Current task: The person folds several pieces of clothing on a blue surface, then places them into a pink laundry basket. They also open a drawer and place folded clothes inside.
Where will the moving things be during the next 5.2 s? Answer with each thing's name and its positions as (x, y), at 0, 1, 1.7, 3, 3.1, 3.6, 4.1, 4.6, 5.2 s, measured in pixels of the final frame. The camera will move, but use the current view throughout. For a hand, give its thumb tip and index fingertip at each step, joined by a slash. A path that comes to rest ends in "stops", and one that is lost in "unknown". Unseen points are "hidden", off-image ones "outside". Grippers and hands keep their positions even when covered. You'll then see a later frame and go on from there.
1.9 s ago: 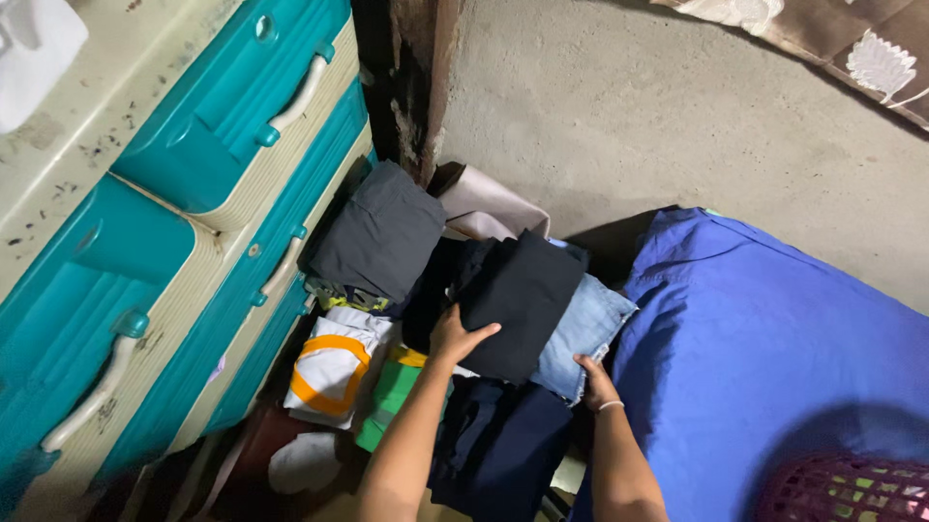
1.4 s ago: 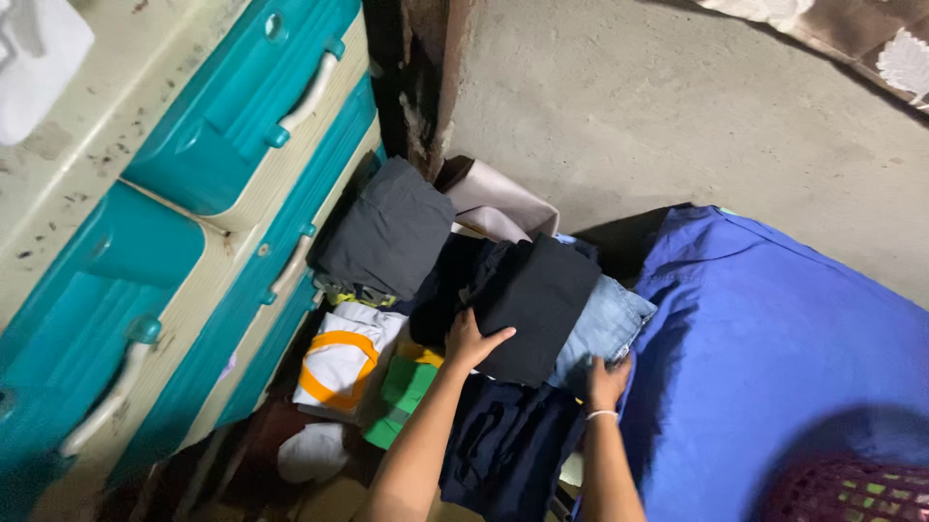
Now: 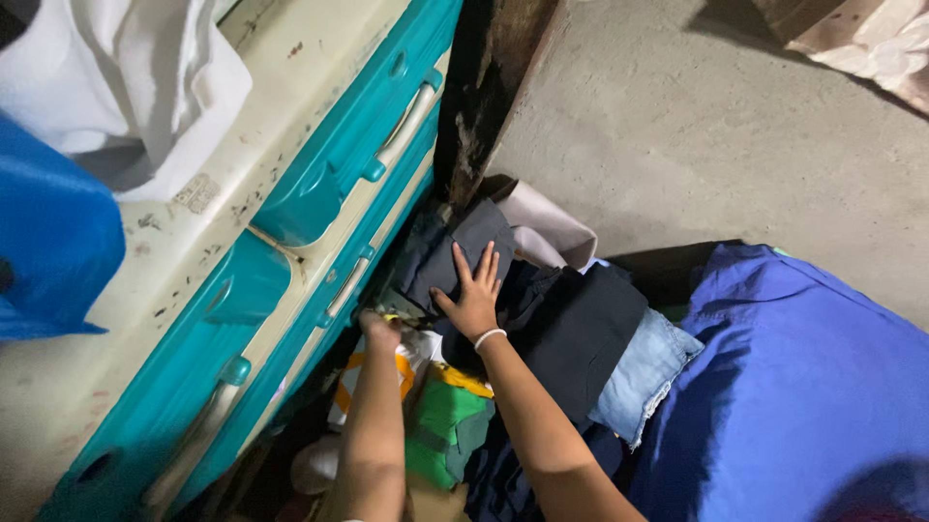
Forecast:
stack of folded shorts, gray on top: (447, 268) (468, 265) (546, 323) outside outside outside outside outside (820, 520)
left hand: (365, 290)/(379, 275) (420, 280)/(421, 275) (447, 339)/(460, 330) (776, 507)/(771, 452) (783, 514)/(782, 456) (535, 477)/(530, 447) (460, 449)/(456, 424) (749, 473)/(743, 459) (754, 461)/(705, 447)
right hand: (433, 294)/(457, 246) (499, 270)/(540, 246) (596, 392)/(683, 326) outside outside outside outside outside outside

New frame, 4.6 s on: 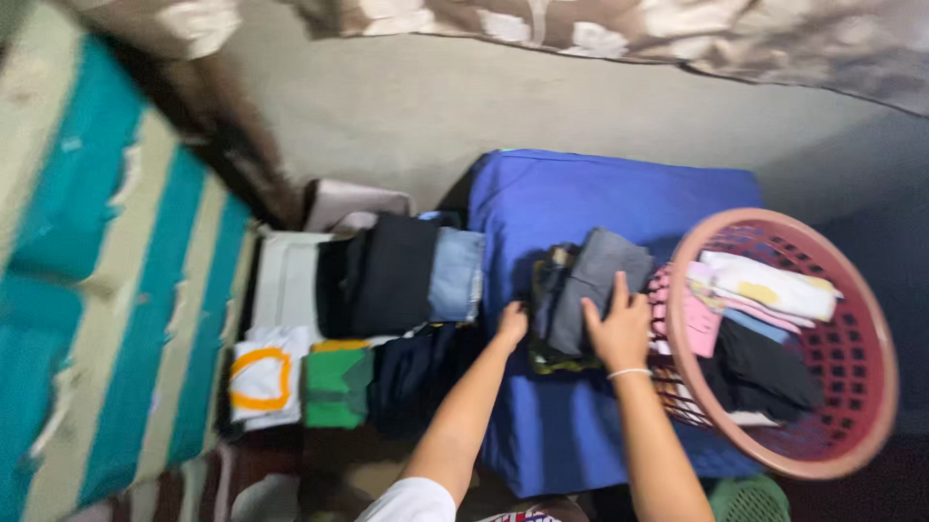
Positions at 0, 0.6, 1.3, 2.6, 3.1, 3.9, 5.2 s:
stack of folded shorts, gray on top: (588, 300) (574, 299) (559, 304) (588, 310) stops
wide plastic drawer with teal front: (157, 312) (157, 312) (157, 312) (157, 312) (157, 312) (67, 381) (175, 374)
left hand: (529, 297)/(529, 291) (532, 288)/(513, 299) (520, 275)/(512, 272) (233, 473)/(203, 476) (155, 496)/(118, 519) (138, 494)/(110, 502) (326, 485)/(306, 475)
right hand: (583, 303)/(622, 271) (577, 310)/(618, 273) (562, 324)/(603, 293) (417, 321)/(425, 281) (254, 427)/(247, 407) (141, 381)/(133, 394) (324, 388)/(308, 411)

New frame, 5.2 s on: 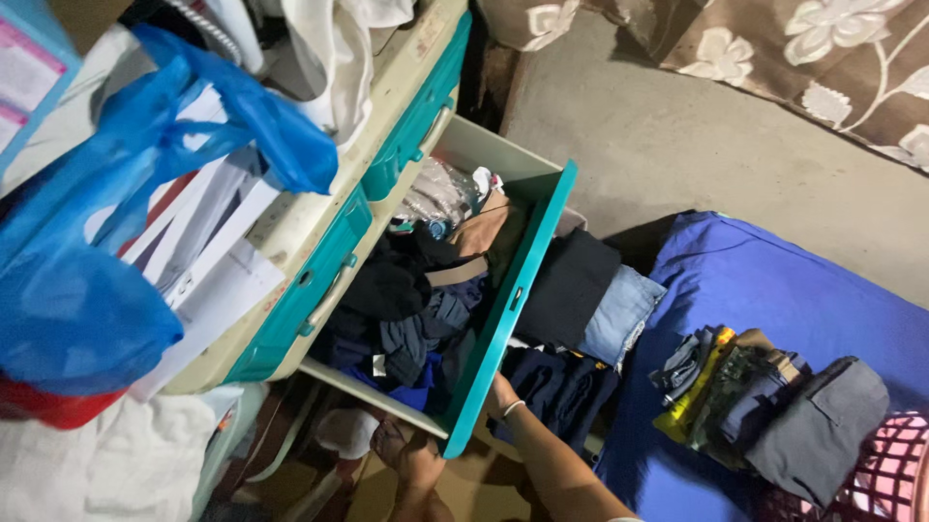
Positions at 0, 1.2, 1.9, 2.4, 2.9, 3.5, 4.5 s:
wide plastic drawer with teal front: (443, 283) (451, 294) (474, 284) stops
crumpled black garment: (386, 284) (408, 339) (478, 291) (479, 327) (611, 328) (835, 305) (735, 227)
clear plastic packet: (436, 196) (436, 196) (436, 196) (436, 196) (436, 196) (436, 196) (459, 192)
left hand: (455, 436)/(438, 418) (390, 392)/(352, 371) (403, 311)/(390, 287) (480, 382)/(464, 340) (434, 372)/(434, 361) (437, 367)/(437, 357) (433, 366)/(432, 347)
right hand: (483, 351)/(458, 364) (452, 360)/(442, 339) (575, 291)/(547, 255) (469, 350)/(482, 310) (580, 330)/(584, 311) (773, 277)/(793, 290) (445, 200)/(455, 165)

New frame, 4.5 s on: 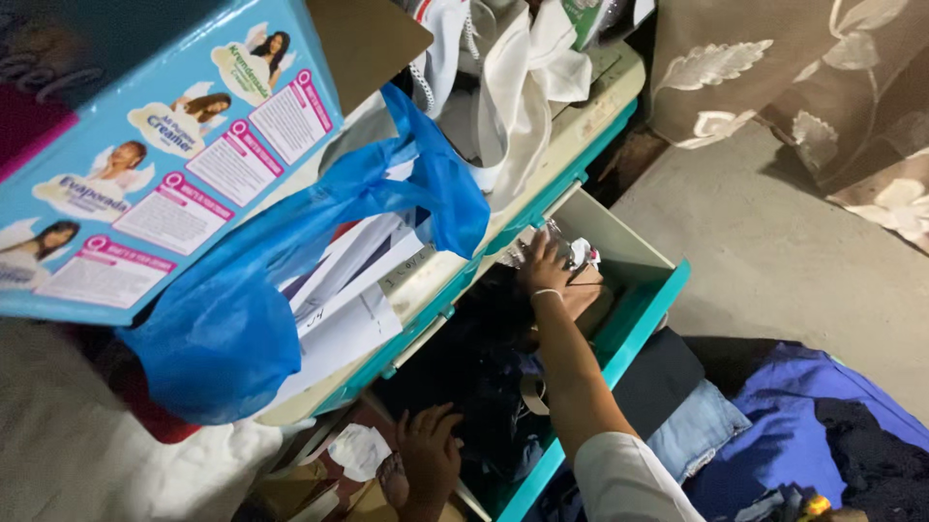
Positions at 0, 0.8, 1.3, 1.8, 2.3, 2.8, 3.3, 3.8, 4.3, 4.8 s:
clear plastic packet: (534, 249) (656, 250) hidden hidden hidden hidden hidden hidden hidden hidden
bundle of navy clothes with tan waistband: (479, 384) (479, 384) (479, 384) (479, 384) (479, 384) (474, 400) (483, 420) (484, 423) (600, 399) (863, 506)
left hand: (453, 436)/(459, 415) (455, 445)/(461, 427) (449, 447)/(457, 434) (460, 431)/(467, 419) (451, 438)/(460, 431) (442, 440)/(451, 415) (444, 430)/(438, 384) (469, 406)/(466, 403) outside/(681, 511) outside
right hand: (521, 256)/(545, 226) (619, 283)/(622, 278) unknown

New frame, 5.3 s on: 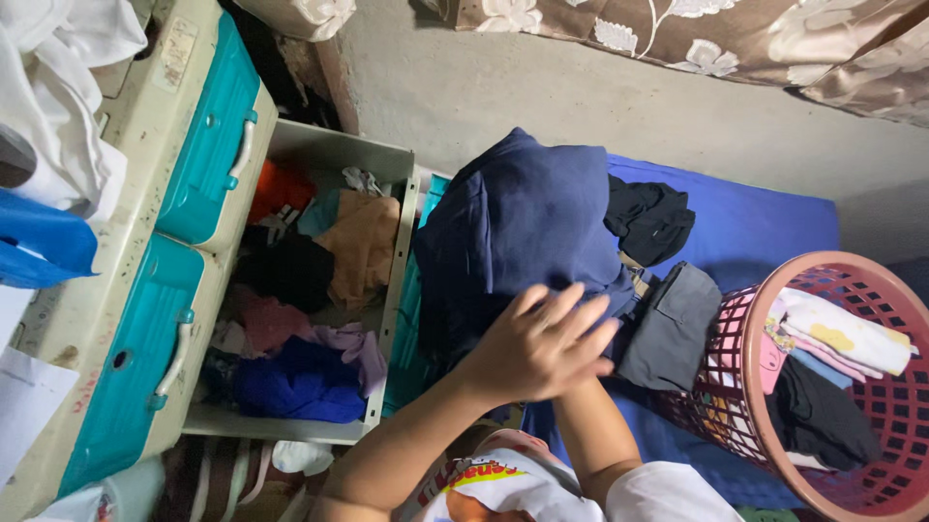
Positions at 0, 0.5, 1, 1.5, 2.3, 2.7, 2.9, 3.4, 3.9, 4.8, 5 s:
bundle of navy clothes with tan waistband: (523, 239) (607, 203) (693, 135) (655, 208) stops
royal blue shorts: (298, 381) (298, 381) (298, 381) (298, 381) (309, 403) (299, 428) (301, 441) (266, 329) (275, 406) (302, 384) (288, 413)
left hand: (598, 362)/(608, 325) (342, 367)/(345, 355) (273, 432)/(271, 420) (259, 432)/(256, 409) (286, 398)/(282, 363) (269, 432)/(269, 390) (273, 408)/(267, 364) (222, 323)/(213, 310) (250, 392)/(264, 358) (288, 403)/(289, 388) (287, 430)/(286, 410)
right hand: (569, 283)/(566, 267) (601, 215)/(604, 204) (710, 156)/(753, 164) (383, 351)/(374, 340) (337, 359)/(329, 355) (306, 411)/(289, 373) (276, 420)/(260, 406) (327, 304)/(331, 281) (325, 393)/(338, 320) (316, 329)/(314, 328) (304, 300)/(326, 259)

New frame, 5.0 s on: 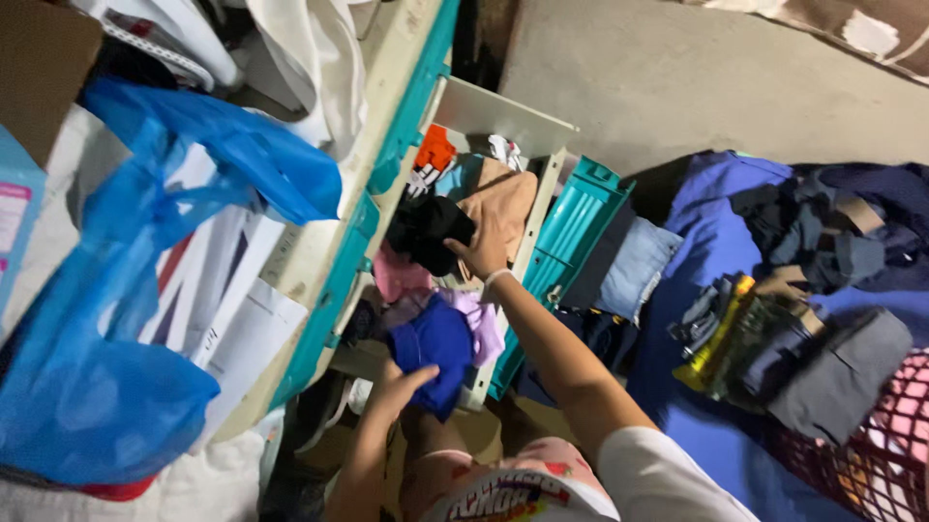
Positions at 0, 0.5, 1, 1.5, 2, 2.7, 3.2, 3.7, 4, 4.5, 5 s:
royal blue shorts: (433, 352) (407, 341) (416, 351) (424, 347) (422, 346) (434, 325) (504, 189) (499, 157) stops
peach tan shorts: (499, 207) (487, 225) (481, 232) (470, 212) (457, 206) (534, 184) stops
pale khaki shorts: (482, 279) (482, 279) (482, 279) (482, 279) (482, 279) (482, 279) (482, 279) (478, 259) (498, 267) (504, 251) (506, 281)
left hand: (433, 368)/(428, 348) (408, 368)/(404, 349) (414, 379)/(404, 359) (423, 376)/(422, 356) (422, 374)/(421, 356) (433, 352)/(427, 330) (482, 194)/(457, 148) (459, 252)/(447, 220) (443, 271)/(436, 244) (484, 269)/(477, 249) (467, 293)/(471, 275)
right hand: (453, 247)/(479, 210) (468, 277)/(468, 271) (489, 228)/(481, 207) (496, 230)/(516, 222) (485, 200)/(492, 208) (521, 225)/(526, 219) (536, 193)/(524, 193) (483, 254)/(500, 250) (505, 270)/(519, 276) (515, 283)/(528, 254) (547, 247)/(514, 243)

